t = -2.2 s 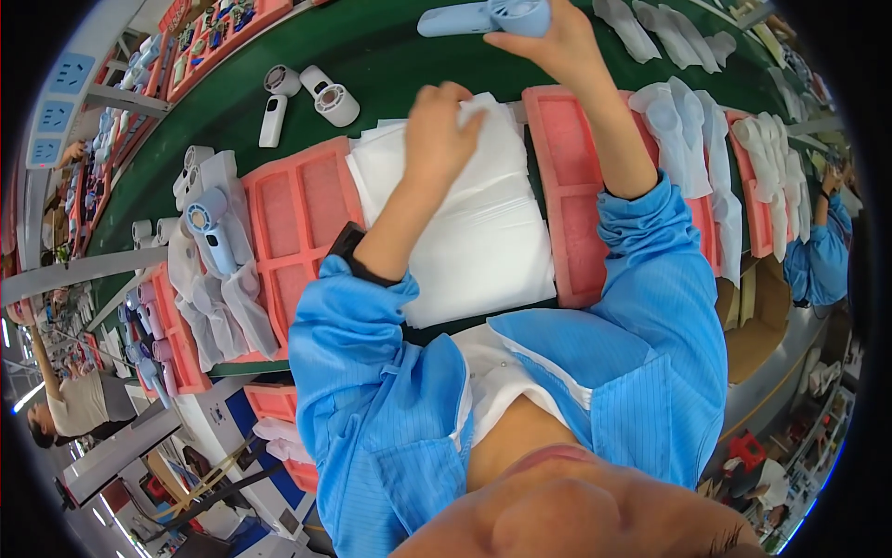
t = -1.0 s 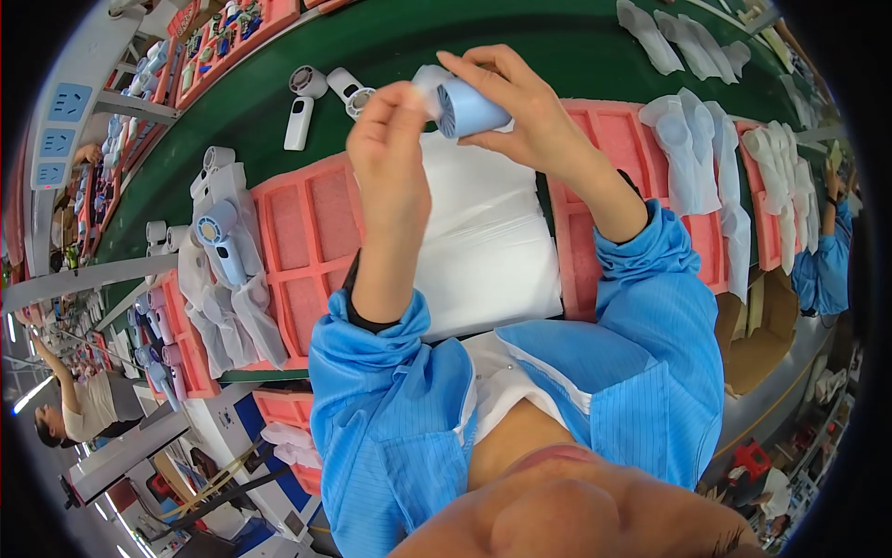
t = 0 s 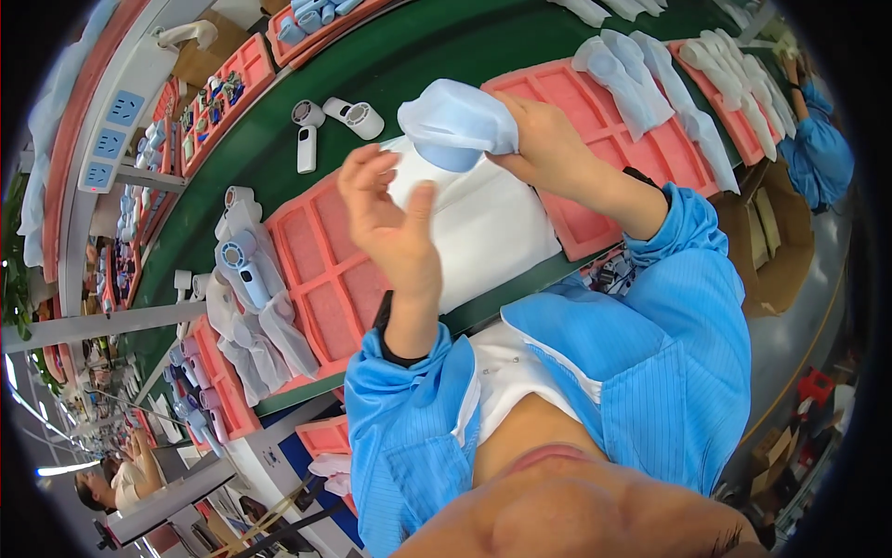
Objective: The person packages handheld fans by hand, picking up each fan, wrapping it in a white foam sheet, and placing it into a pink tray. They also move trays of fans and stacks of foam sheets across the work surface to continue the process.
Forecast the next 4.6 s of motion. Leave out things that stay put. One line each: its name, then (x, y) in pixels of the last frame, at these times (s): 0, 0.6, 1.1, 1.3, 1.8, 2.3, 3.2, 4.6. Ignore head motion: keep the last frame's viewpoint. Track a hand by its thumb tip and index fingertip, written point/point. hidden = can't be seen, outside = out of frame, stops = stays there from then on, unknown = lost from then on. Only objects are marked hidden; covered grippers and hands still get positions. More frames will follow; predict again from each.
light blue handheld fan: (460, 126) (518, 172) (683, 132) (676, 124) stops
white handheld fan: (354, 117) (354, 117) (371, 104) (368, 103) (415, 33) (475, 24) (392, 64) (411, 64)
white handheld fan: (307, 134) (307, 134) (307, 134) (307, 134) (307, 134) (307, 134) (307, 134) (347, 87)
white foam sleeve: (457, 117) (513, 168) (684, 136) (675, 128) stops
white foam sleeve: hidden hidden hidden hidden hidden (431, 110) (384, 60) (411, 64)
left hand: (461, 187)/(417, 161) (479, 186)/(469, 182) (409, 111)/(370, 100) (402, 111)/(368, 101) (450, 99)/(420, 84) (446, 125)/(441, 130) (432, 123)/(411, 88) (376, 102)/(369, 108)
right hand: (487, 169)/(471, 121) (542, 225)/(531, 183) (682, 160)/(697, 139) (662, 127)/(673, 95) (423, 58)/(419, 16) (507, 46)/(493, 11) (424, 106)/(411, 59) (447, 75)/(455, 71)

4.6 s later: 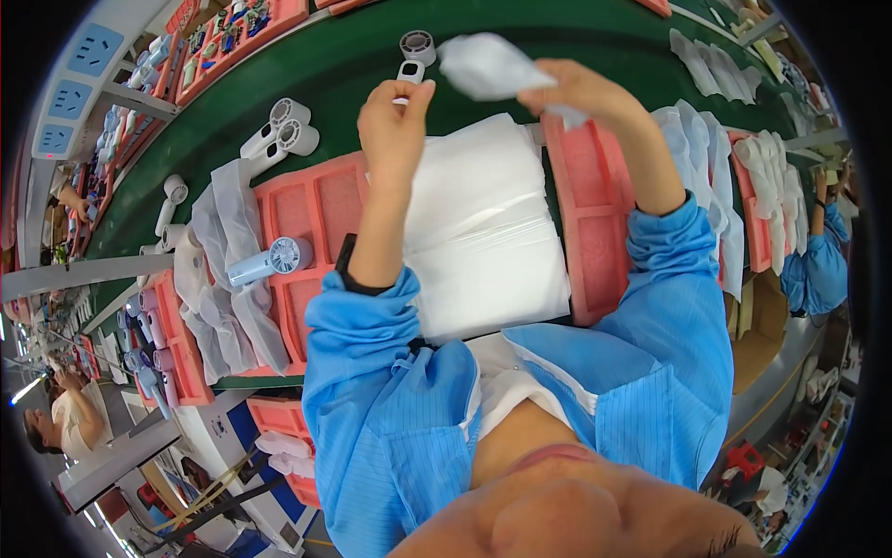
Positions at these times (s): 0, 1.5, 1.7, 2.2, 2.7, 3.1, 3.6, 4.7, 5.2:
white handheld fan: (502, 71) (597, 36) stops
white handheld fan: (413, 66) (469, 109) (453, 99) (462, 102) (446, 83) (444, 82) (530, 38) (554, 35) (554, 35)
white handheld fan: (283, 145) (283, 145) (283, 145) (283, 145) (283, 145) (283, 145) (283, 145) (471, 111) (497, 66)
white foam sleeve: (502, 71) (597, 36) stops
white foam sleeve: hidden (423, 98) (419, 92) (452, 98) (441, 78) (442, 81) (530, 37) (554, 35) (554, 35)
white foam sleeve: hidden hidden hidden hidden hidden hidden hidden (432, 100) (493, 67)
left hand: (437, 93)/(425, 95) (410, 99)/(416, 99) (428, 114)/(428, 109) (470, 129)/(448, 79) (431, 136)/(400, 103) (416, 110)/(398, 115) (521, 159)/(504, 143) (425, 106)/(429, 103) (489, 136)/(475, 96)
right hand: (524, 91)/(529, 86) (478, 135)/(460, 71) (459, 129)/(431, 67) (455, 128)/(470, 71) (454, 137)/(453, 95) (460, 120)/(462, 81) (492, 66)/(500, 42) (476, 150)/(448, 74) (479, 107)/(490, 41)

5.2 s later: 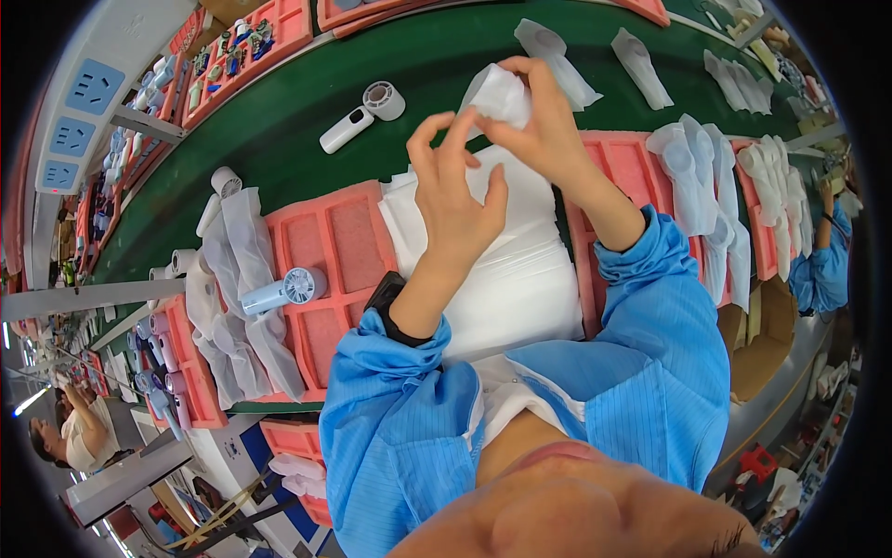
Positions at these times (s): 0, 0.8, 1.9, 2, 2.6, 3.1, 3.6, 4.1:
white handheld fan: (499, 98) (444, 124) (550, 65) stops
white handheld fan: (362, 116) (362, 116) (494, 69) (541, 71) (617, 116) (479, 149) (445, 132) (462, 115)
white foam sleeve: (493, 95) (445, 124) (550, 65) stops
white foam sleeve: hidden hidden (450, 183) (450, 183) (503, 164) (448, 136) (440, 133) (460, 110)
left hand: (494, 165)/(477, 126) (449, 164)/(424, 156) (510, 187)/(504, 185) (513, 188)/(507, 186) (507, 169)/(503, 168) (445, 150)/(449, 148) (491, 158)/(486, 134) (471, 176)/(435, 136)
right hand: (481, 135)/(489, 67) (472, 161)/(474, 129) (508, 75)/(497, 30) (536, 79)/(528, 32) (612, 138)/(611, 79) (474, 176)/(450, 115) (475, 143)/(462, 85) (480, 167)/(466, 121)

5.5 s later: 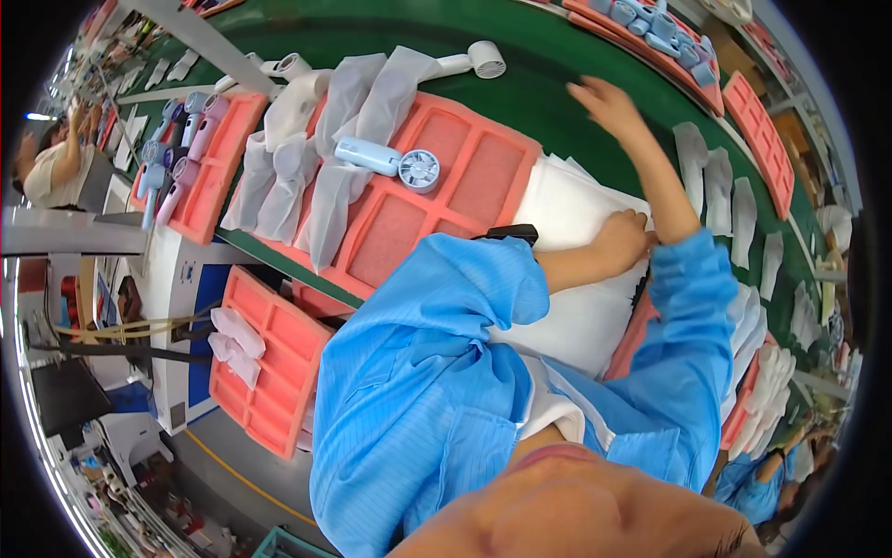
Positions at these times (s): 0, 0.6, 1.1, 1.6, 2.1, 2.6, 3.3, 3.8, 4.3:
white handheld fan: (470, 61) (551, 78) (728, 249) (659, 206) (655, 166) (629, 153) (643, 140) (706, 177) (706, 177)
light blue handheld fan: (390, 162) (390, 162) (390, 162) (390, 162) (390, 162) (390, 162) (390, 162) (390, 162) (661, 156)
white foam sleeve: hidden hidden (617, 220) (620, 163) (631, 156) (615, 145) (641, 139) (706, 177) (706, 177)
left hand: (646, 260)/(652, 237) (644, 253)/(647, 227) (633, 245)/(626, 239) (644, 167)/(643, 171) (646, 202)/(666, 180) (650, 188)/(643, 145) (618, 166)/(615, 147) (638, 253)/(636, 237) (629, 235)/(624, 231)
right hand: (573, 87)/(588, 78) (556, 87)/(556, 69) (724, 271)/(742, 240) (643, 218)/(671, 174) (637, 183)/(670, 144) (628, 199)/(647, 163) (654, 179)/(660, 172) (454, 192)/(453, 131) (657, 202)/(673, 139)

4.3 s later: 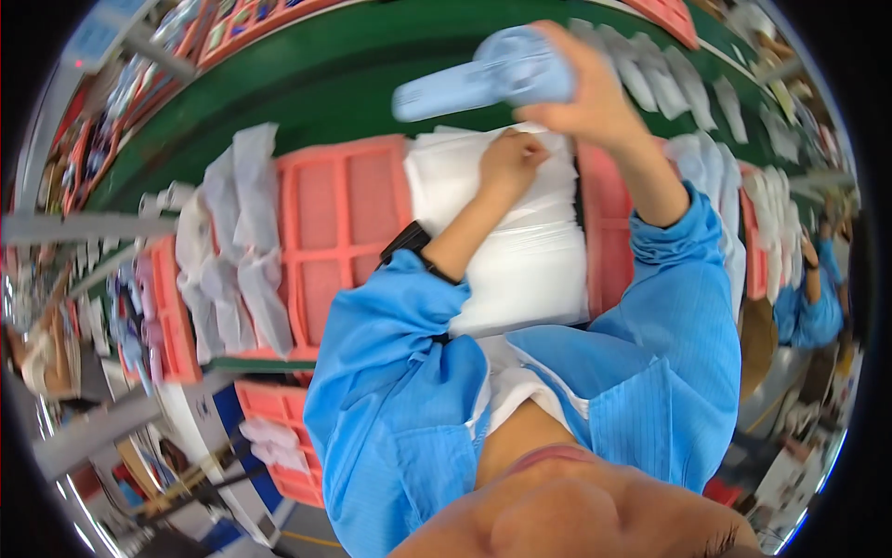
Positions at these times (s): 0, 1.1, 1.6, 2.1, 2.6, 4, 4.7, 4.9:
light blue handheld fan: (488, 77) (544, 93) (616, 173) (634, 331) (639, 287) (690, 150) stops
white foam sleeve: (537, 146) (544, 75) (634, 176) (660, 337) (656, 300) (690, 151) stops
left hand: (542, 157)/(536, 156) (528, 134)/(545, 111) (573, 187)/(609, 140) (594, 331)/(632, 289) (612, 297)/(611, 278) (530, 180)/(523, 164) (537, 195)/(535, 182) (541, 198)/(540, 184)
right hand: (519, 122)/(500, 48) (527, 124)/(533, 58) (572, 178)/(610, 129) (593, 304)/(632, 260) (595, 268)/(631, 250) (661, 158)/(671, 158) outside outside

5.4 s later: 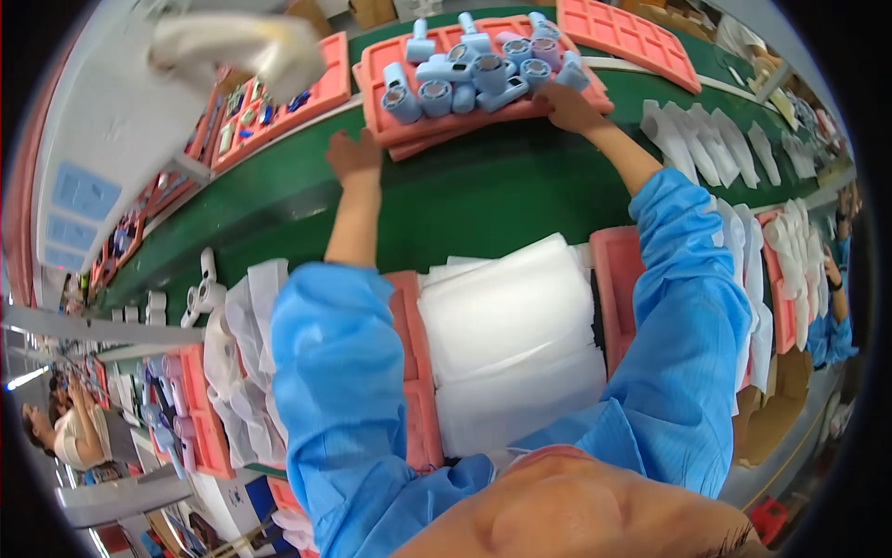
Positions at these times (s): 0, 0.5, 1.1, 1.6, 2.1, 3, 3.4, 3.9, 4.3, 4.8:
pink tray of fans: (481, 84) (492, 84) (486, 81) (465, 101) (301, 291) (289, 349) stops
light blue handheld fan: (467, 71) (467, 71) (467, 71) (467, 71) (467, 71) (273, 370) (254, 371) (285, 376) (421, 277) (521, 114)
light blue handheld fan: (571, 73) (571, 73) (571, 73) (571, 73) (571, 73) (571, 73) (397, 354) (372, 373) (379, 384) (379, 384)
left hand: (371, 127)/(350, 130) (395, 117)/(385, 131) (386, 100)/(383, 99) (335, 129)/(334, 121) (192, 373)/(182, 350) (278, 445)/(244, 445) (269, 438)/(229, 435) (329, 470)/(270, 466) (490, 432)/(459, 441) (525, 325)/(524, 301)
right hand: (554, 100)/(549, 90) (589, 92)/(595, 107) (580, 72)/(593, 87) (610, 53)/(608, 49) (461, 180)/(456, 172) (414, 354)/(416, 327) (405, 420)/(378, 383) (404, 409)/(360, 390) (489, 453)/(477, 397) (536, 149)/(544, 145)

